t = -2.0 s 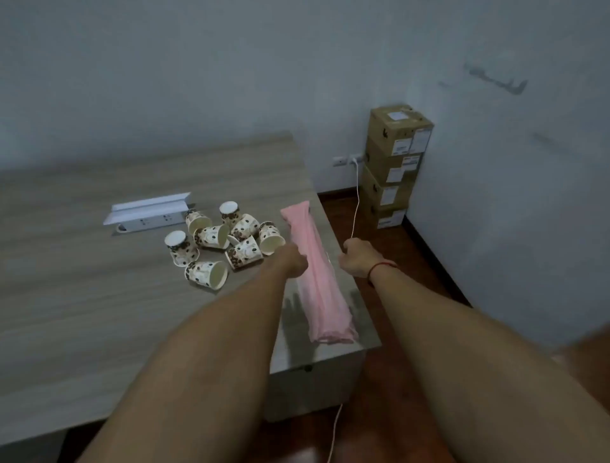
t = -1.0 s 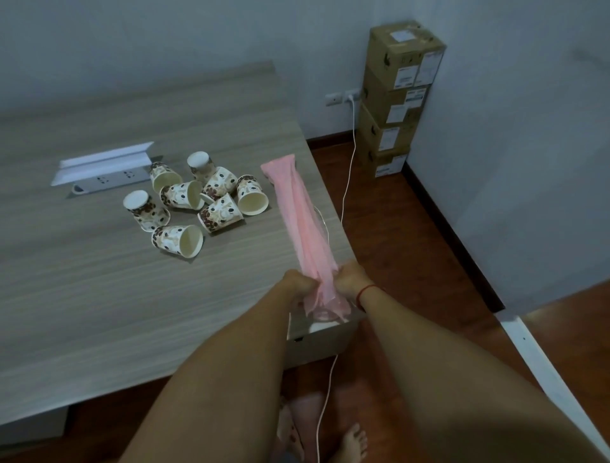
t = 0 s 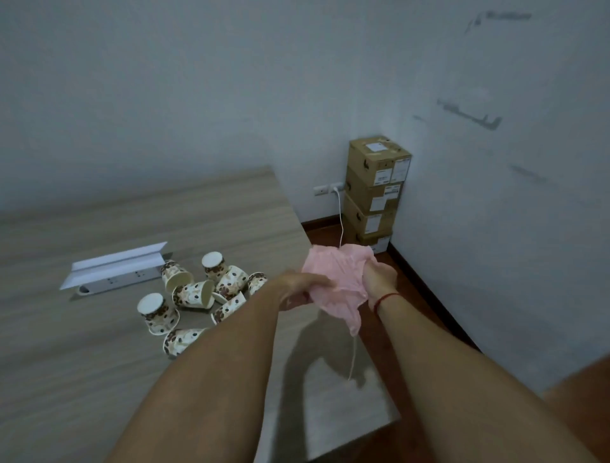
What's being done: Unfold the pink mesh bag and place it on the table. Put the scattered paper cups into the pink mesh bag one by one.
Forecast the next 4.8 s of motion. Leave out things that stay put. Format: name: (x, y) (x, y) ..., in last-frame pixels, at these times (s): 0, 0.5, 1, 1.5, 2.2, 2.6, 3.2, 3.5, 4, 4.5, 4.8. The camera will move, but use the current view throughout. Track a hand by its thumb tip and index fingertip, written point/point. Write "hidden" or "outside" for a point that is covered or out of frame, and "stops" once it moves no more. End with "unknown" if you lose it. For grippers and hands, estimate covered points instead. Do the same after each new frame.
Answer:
pink mesh bag: (339, 279) (336, 260) (332, 264) (341, 265) (331, 272) (335, 275) (317, 266) (310, 279) (314, 275) (307, 270) (293, 280)
patterned paper cup: (256, 284) (256, 284) (256, 284) (256, 284) (256, 284) (256, 284) (261, 283) (261, 282) (303, 272) hidden hidden
patterned paper cup: (229, 309) (229, 309) (229, 309) (229, 309) (229, 309) (229, 309) (229, 309) (229, 309) (229, 309) (238, 312) (243, 314)
left hand: (337, 283)/(326, 282) (329, 256)/(323, 260) (302, 248)/(283, 239) (335, 275)/(342, 265) (332, 296)/(327, 296) (326, 267)/(321, 272) (276, 283)/(259, 279) (273, 278)/(252, 272) (306, 256)/(297, 258) (277, 258)/(279, 267) (249, 294)/(248, 283)
right hand: (368, 262)/(361, 268) (360, 251)/(360, 262) (370, 247)/(371, 256) (353, 237)/(352, 251) (374, 250)/(370, 255) (390, 251)/(397, 252) (354, 262)/(355, 261) (347, 272)/(348, 269) (343, 254)/(348, 251) (338, 245)/(338, 241) (319, 254)/(321, 251)

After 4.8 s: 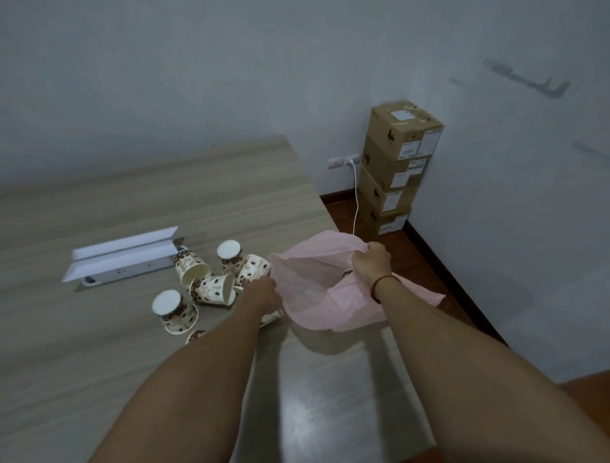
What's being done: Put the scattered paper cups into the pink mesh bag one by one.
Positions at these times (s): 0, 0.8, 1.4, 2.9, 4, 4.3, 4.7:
pink mesh bag: (332, 284) (331, 284) (350, 280) (330, 315) (336, 311) (327, 313) (323, 312)
patterned paper cup: (268, 315) (282, 253) (347, 271) hidden hidden hidden hidden
patterned paper cup: (195, 337) (195, 337) (195, 337) (259, 314) (308, 319) stops
left hand: (277, 297)/(274, 283) (290, 253)/(272, 256) (334, 276)/(334, 284) (268, 310)/(236, 303) (269, 277)/(274, 278) (269, 274)/(264, 255) (261, 277)/(263, 266)
right hand: (362, 255)/(361, 249) (341, 230)/(356, 239) (364, 234)/(355, 246) (342, 282)/(336, 290) (352, 256)/(346, 265) (345, 256)/(342, 264) (336, 260)/(336, 264)

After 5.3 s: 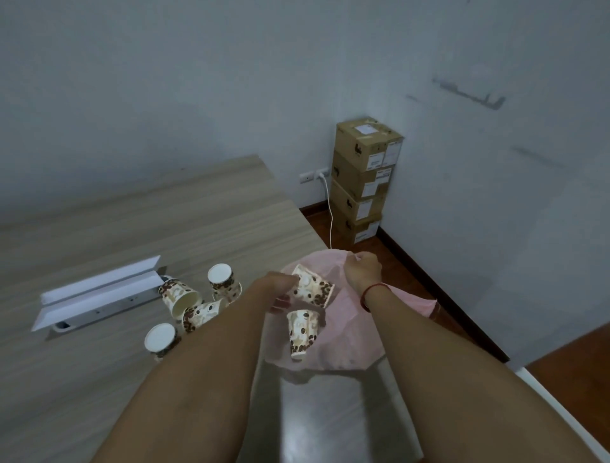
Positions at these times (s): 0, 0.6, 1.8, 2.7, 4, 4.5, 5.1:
pink mesh bag: (338, 313) (346, 320) (324, 316) (344, 312) (337, 267) (304, 283) (293, 293)
patterned paper cup: (313, 286) (340, 300) (306, 297) hidden hidden hidden hidden
patterned paper cup: (224, 282) (224, 282) (237, 290) (329, 303) hidden hidden hidden
left hand: (299, 279)/(294, 289) (331, 308)/(329, 317) (245, 281)/(233, 269) (339, 288)/(339, 305) (283, 236)/(296, 243) (245, 284)/(249, 289) (223, 329)/(219, 293)
right hand: (354, 254)/(352, 257) (361, 271)/(355, 279) (326, 264)/(326, 267) (369, 259)/(363, 264) (376, 213)/(368, 219) (332, 231)/(325, 242) (300, 252)/(297, 265)

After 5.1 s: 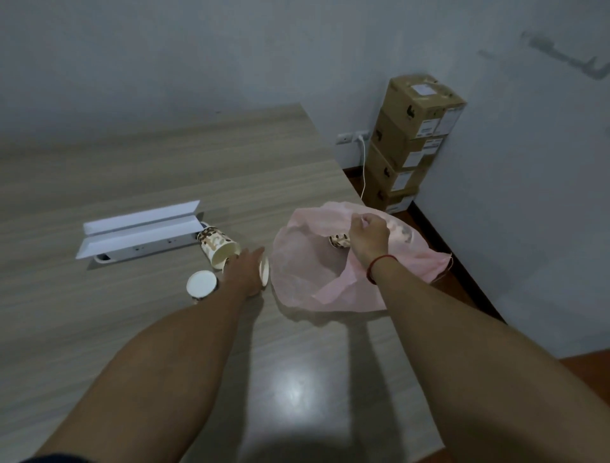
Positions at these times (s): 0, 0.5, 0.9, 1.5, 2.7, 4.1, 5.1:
pink mesh bag: (345, 260) (351, 261) (367, 261) (376, 276) (369, 276) (354, 278) (356, 278)
patterned paper cup: (254, 271) (264, 246) (329, 251) (354, 274) hidden hidden hidden
patterned paper cup: (202, 286) (202, 286) (202, 286) (202, 286) (317, 258) (336, 272) (336, 272)
patterned paper cup: (218, 246) (218, 246) (218, 246) (218, 246) (218, 246) (213, 238) (291, 237)
left hand: (263, 285)/(260, 248) (285, 252)/(257, 233) (327, 240)/(319, 249) (299, 258)/(288, 266) (301, 239)/(291, 248) (240, 238)/(216, 242) (275, 225)/(277, 235)
right hand: (358, 217)/(354, 231) (360, 220)/(354, 233) (388, 216)/(380, 220) (381, 236)/(373, 240) (376, 240)/(376, 242) (358, 233)/(354, 238) (376, 233)/(380, 236)

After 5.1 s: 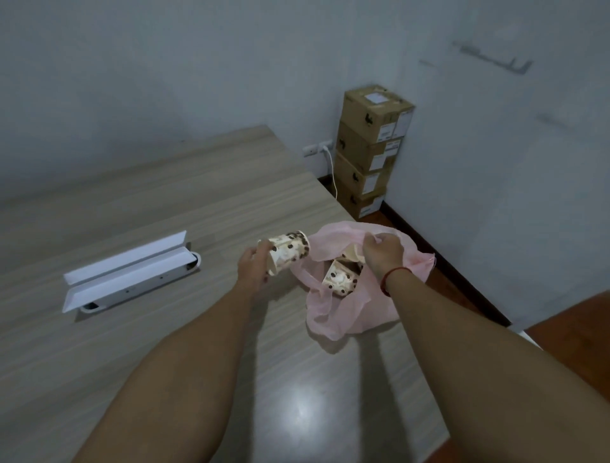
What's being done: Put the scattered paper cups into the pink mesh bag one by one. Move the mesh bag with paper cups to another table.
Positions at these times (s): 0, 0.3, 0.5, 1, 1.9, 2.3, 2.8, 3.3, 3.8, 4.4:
pink mesh bag: (357, 279) (366, 278) (373, 279) (392, 280) (389, 281) (409, 259) (502, 231) outside outside hidden
patterned paper cup: (285, 251) (324, 269) (355, 268) (383, 272) (391, 275) hidden hidden hidden hidden hidden
left hand: (271, 242)/(273, 252) (310, 250)/(318, 265) (342, 256)/(345, 264) (367, 266)/(358, 277) (358, 321)/(349, 314) (373, 250)/(353, 254) (443, 158)/(430, 167) outside outside unknown
right hand: (370, 234)/(372, 236) (390, 233)/(390, 236) (404, 232)/(403, 234) (435, 235)/(428, 240) (452, 235)/(440, 237) (473, 219)/(459, 223) outside/(599, 198) outside outside unknown

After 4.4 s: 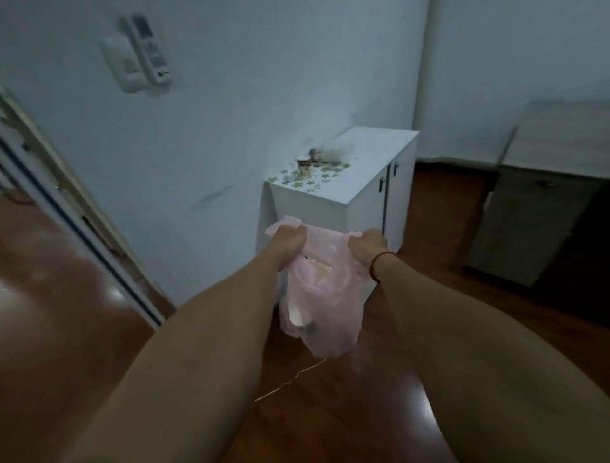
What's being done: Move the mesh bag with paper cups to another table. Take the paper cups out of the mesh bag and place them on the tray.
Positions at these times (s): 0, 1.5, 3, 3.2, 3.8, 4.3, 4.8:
pink mesh bag: (322, 288) outside outside outside outside outside outside
left hand: (300, 228)/(302, 240) outside outside outside outside outside outside
right hand: (352, 237)/(352, 241) outside outside outside outside outside outside

